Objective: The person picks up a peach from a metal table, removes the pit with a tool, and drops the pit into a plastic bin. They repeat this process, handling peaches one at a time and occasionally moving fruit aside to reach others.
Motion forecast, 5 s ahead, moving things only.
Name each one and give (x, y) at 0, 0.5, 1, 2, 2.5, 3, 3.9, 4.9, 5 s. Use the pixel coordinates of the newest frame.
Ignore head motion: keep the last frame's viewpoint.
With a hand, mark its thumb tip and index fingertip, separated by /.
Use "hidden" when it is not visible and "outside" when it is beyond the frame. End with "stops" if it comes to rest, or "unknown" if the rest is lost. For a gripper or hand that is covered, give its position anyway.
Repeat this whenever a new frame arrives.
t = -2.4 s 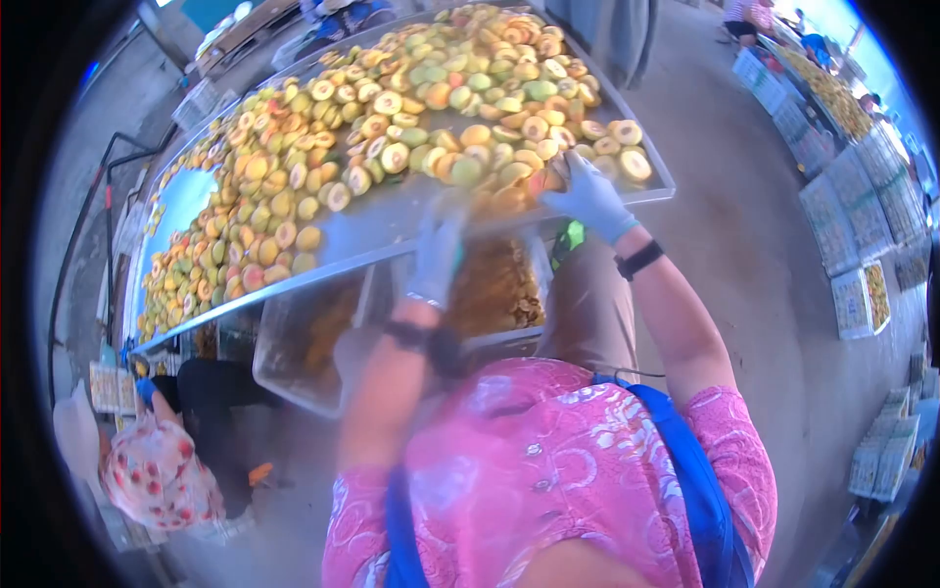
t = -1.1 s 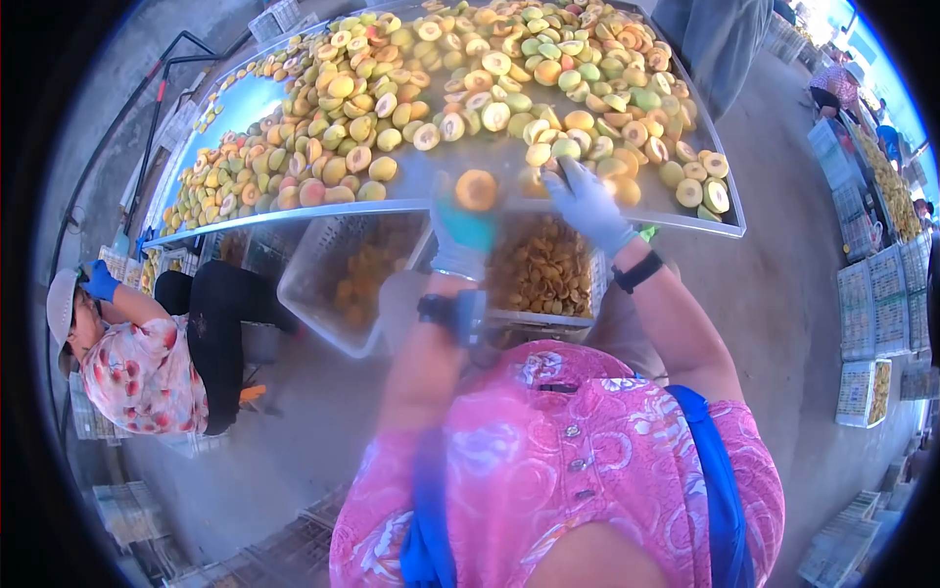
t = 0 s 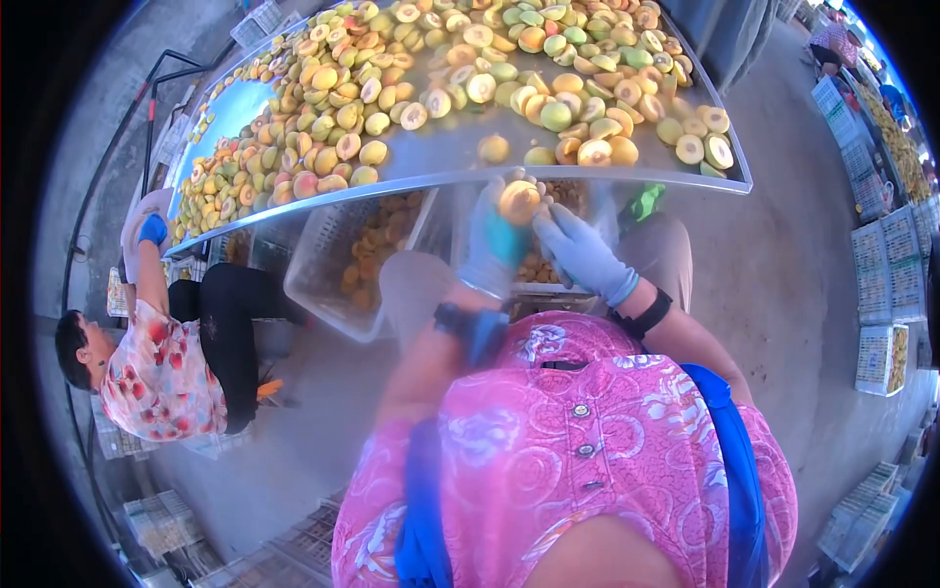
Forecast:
metal pitting tool: (545, 210) (535, 210) (533, 224) (542, 235) (542, 227) (543, 188) (529, 194) (526, 233) (524, 233)
orange peach half: (519, 201) (522, 197) (525, 208) (402, 206) hidden hidden hidden hidden hidden
yellow peach half: (493, 148) (493, 148) (493, 148) (493, 148) (500, 144) (508, 157) (520, 183) (525, 218) (521, 218)
left hand: (492, 180)/(520, 176) (491, 176)/(522, 176) (493, 167)/(534, 189) (367, 188)/(391, 184) (513, 154)/(498, 128) (510, 157)/(515, 144) (504, 169)/(524, 163) (503, 172)/(533, 216) (496, 172)/(530, 213)
right hand: (539, 223)/(536, 226) (536, 216)/(523, 220) (537, 229)/(520, 245) (552, 232)/(548, 260) (558, 229)/(544, 253) (550, 194)/(538, 215) (533, 202)/(521, 213) (539, 235)/(535, 262) (539, 235)/(536, 263)

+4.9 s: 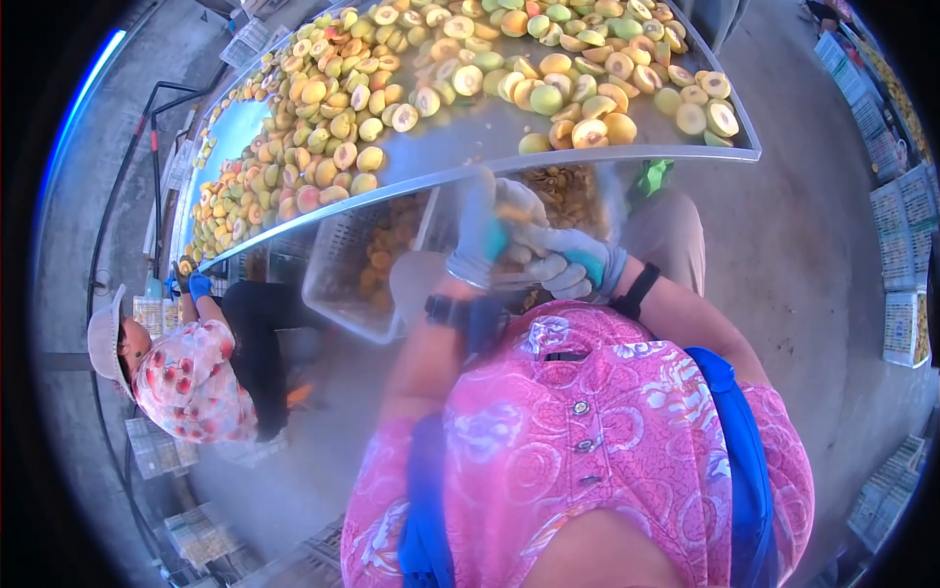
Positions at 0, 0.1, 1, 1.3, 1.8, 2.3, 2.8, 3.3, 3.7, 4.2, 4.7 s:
metal pitting tool: (517, 228) (515, 228) (542, 214) (545, 214) (561, 189) (536, 184) hidden hidden hidden (611, 172) (535, 172)
yellow peach half: (513, 213) (509, 213) (410, 199) hidden hidden hidden hidden hidden hidden hidden hidden
green peach half: (535, 144) (535, 144) (535, 144) (535, 144) (527, 113) (502, 154) (548, 180) (733, 119) (742, 129) stops
yellow peach half: hidden hidden hidden hidden hidden (564, 131) (564, 131) (564, 131) (564, 131) (521, 129) (501, 151)
left hand: (485, 169)/(523, 209) (478, 169)/(519, 207) (388, 179)/(402, 172) (521, 123)/(521, 93) (529, 117)/(529, 97) (513, 158)/(508, 142) (522, 171)/(542, 162) (548, 146)/(543, 125) (540, 146)/(524, 124) (526, 132)/(512, 120) (495, 151)/(502, 132)
right hand: (531, 228)/(529, 257) (530, 228)/(530, 257) (548, 210)/(547, 232) (549, 208)/(546, 226) (566, 190)/(557, 213) (541, 184)/(527, 208) (550, 205)/(570, 159) (713, 129)/(734, 120) (734, 131)/(756, 124) (619, 183)/(633, 164) (542, 188)/(535, 193)

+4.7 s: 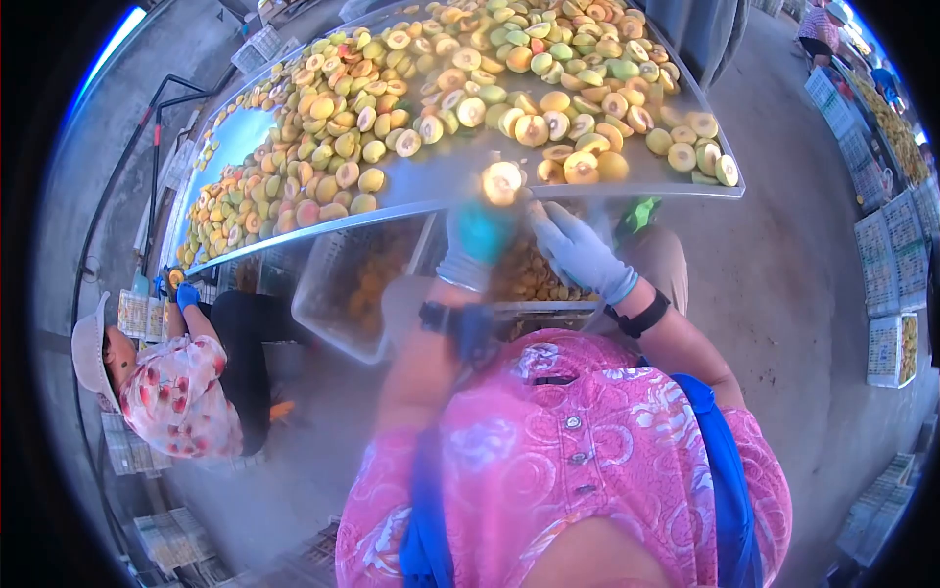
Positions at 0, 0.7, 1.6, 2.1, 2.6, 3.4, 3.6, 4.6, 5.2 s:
metal pitting tool: (533, 204) (511, 216) (508, 251) (510, 268) (511, 274) (568, 235) (556, 220) (525, 241) (522, 250)
yellow peach half: (502, 182) (499, 206) (501, 233) (508, 249) (490, 244) hidden hidden hidden hidden
orange peach half: (551, 172) (551, 172) (551, 172) (551, 172) (551, 172) (544, 163) (517, 164) (511, 228) (513, 234)
left hand: (497, 182)/(503, 164) (481, 197)/(503, 196) (464, 189)/(504, 211) (482, 203)/(515, 241) (437, 208)/(480, 224) (545, 166)/(535, 149) (519, 167)/(518, 153) (494, 209)/(516, 209) (485, 204)/(515, 226)
right hand: (538, 219)/(531, 224) (515, 226)/(509, 236) (515, 252)/(507, 274) (518, 268)/(519, 292) (525, 263)/(525, 293) (577, 231)/(557, 252) (567, 227)/(550, 245) (527, 245)/(516, 251) (522, 256)/(510, 264)

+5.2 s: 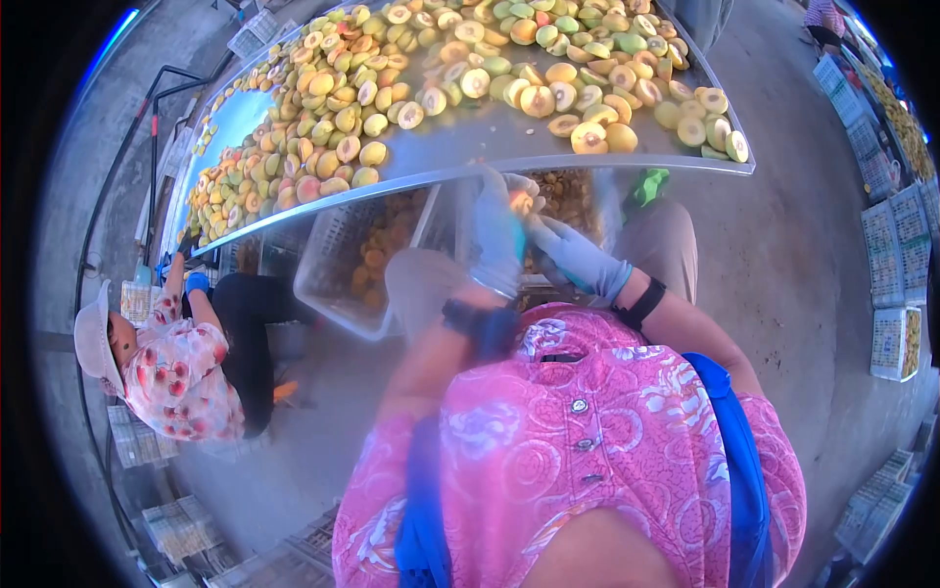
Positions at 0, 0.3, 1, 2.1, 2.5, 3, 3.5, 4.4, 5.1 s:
metal pitting tool: (529, 219) (526, 219) (512, 240) (487, 224) (482, 189) hidden hidden (358, 163) hidden
orange peach half: (520, 203) (517, 205) (499, 227) hidden hidden hidden hidden hidden hidden
left hand: (491, 172)/(522, 194) (480, 176)/(517, 190) (474, 181)/(515, 215) (345, 211)/(359, 201) (475, 198)/(470, 182) (366, 159)/(360, 156) stops
right hand: (529, 224)/(516, 234) (526, 228)/(516, 236) (520, 239)/(522, 267) (487, 235)/(495, 234) (504, 210)/(505, 191) (506, 93)/(509, 76) (478, 8)/(477, 1) (472, 2)/outside (461, 66)/(446, 59)

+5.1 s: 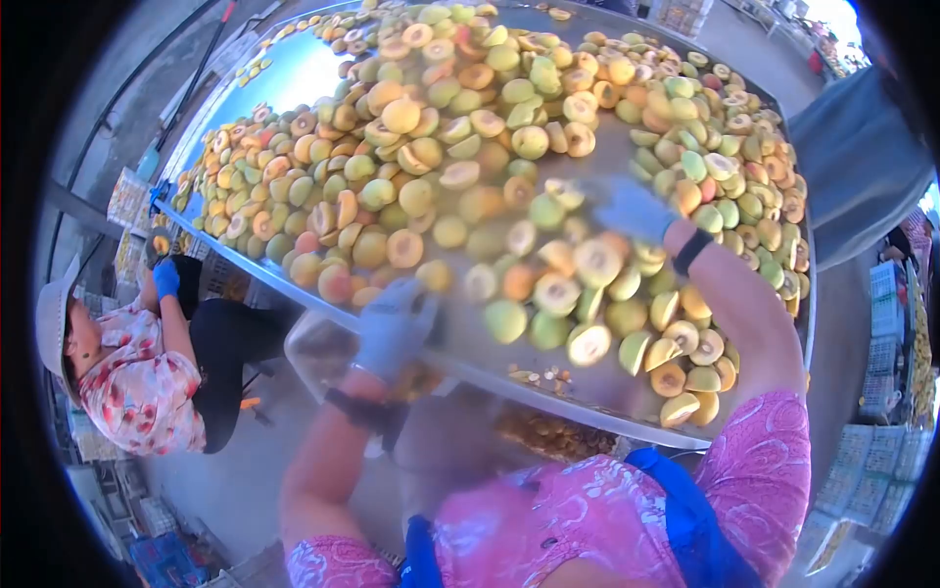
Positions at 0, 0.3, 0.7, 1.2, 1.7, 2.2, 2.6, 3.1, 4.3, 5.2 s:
left hand: (432, 301)/(425, 298) (432, 299)/(423, 299) (431, 299)/(424, 299) (429, 299)/(421, 300) (425, 302)/(418, 300) (427, 302)/(416, 301) (424, 304)/(414, 305) (431, 299)/(423, 300) (418, 303)/(414, 302) (410, 304)/(413, 304)
right hand: (597, 212)/(582, 183) (613, 205)/(604, 180) (651, 100)/(656, 85) (618, 175)/(620, 162) (569, 117)/(573, 102) (557, 103)/(558, 103) (545, 163)/(540, 146) (585, 241)/(578, 222) (662, 203)/(666, 177) (644, 259)/(643, 236)

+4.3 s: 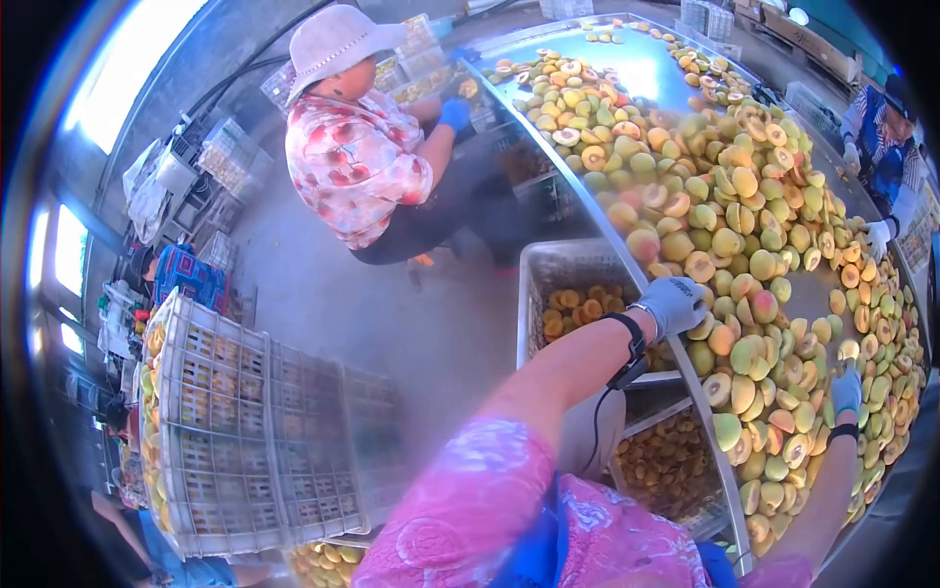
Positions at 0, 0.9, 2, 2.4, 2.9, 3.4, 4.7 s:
metal pitting tool: hidden hidden hidden hidden (755, 504) (750, 507) (693, 515)
large orange peach half: hidden hidden hidden (808, 458) (722, 455) (724, 495) (700, 504)
left hand: (703, 307)/(694, 305) (700, 303)/(693, 305) (689, 313)/(689, 311) (726, 366)/(735, 356) (722, 479)/(731, 462) (711, 490)/(729, 486) (701, 489)/(722, 485)
right hand: (837, 376)/(849, 361) (816, 397)/(826, 381) (811, 403)/(821, 390) (813, 466)/(824, 452) (736, 495)/(751, 486) (730, 509)/(750, 500) (685, 523)/(677, 510)

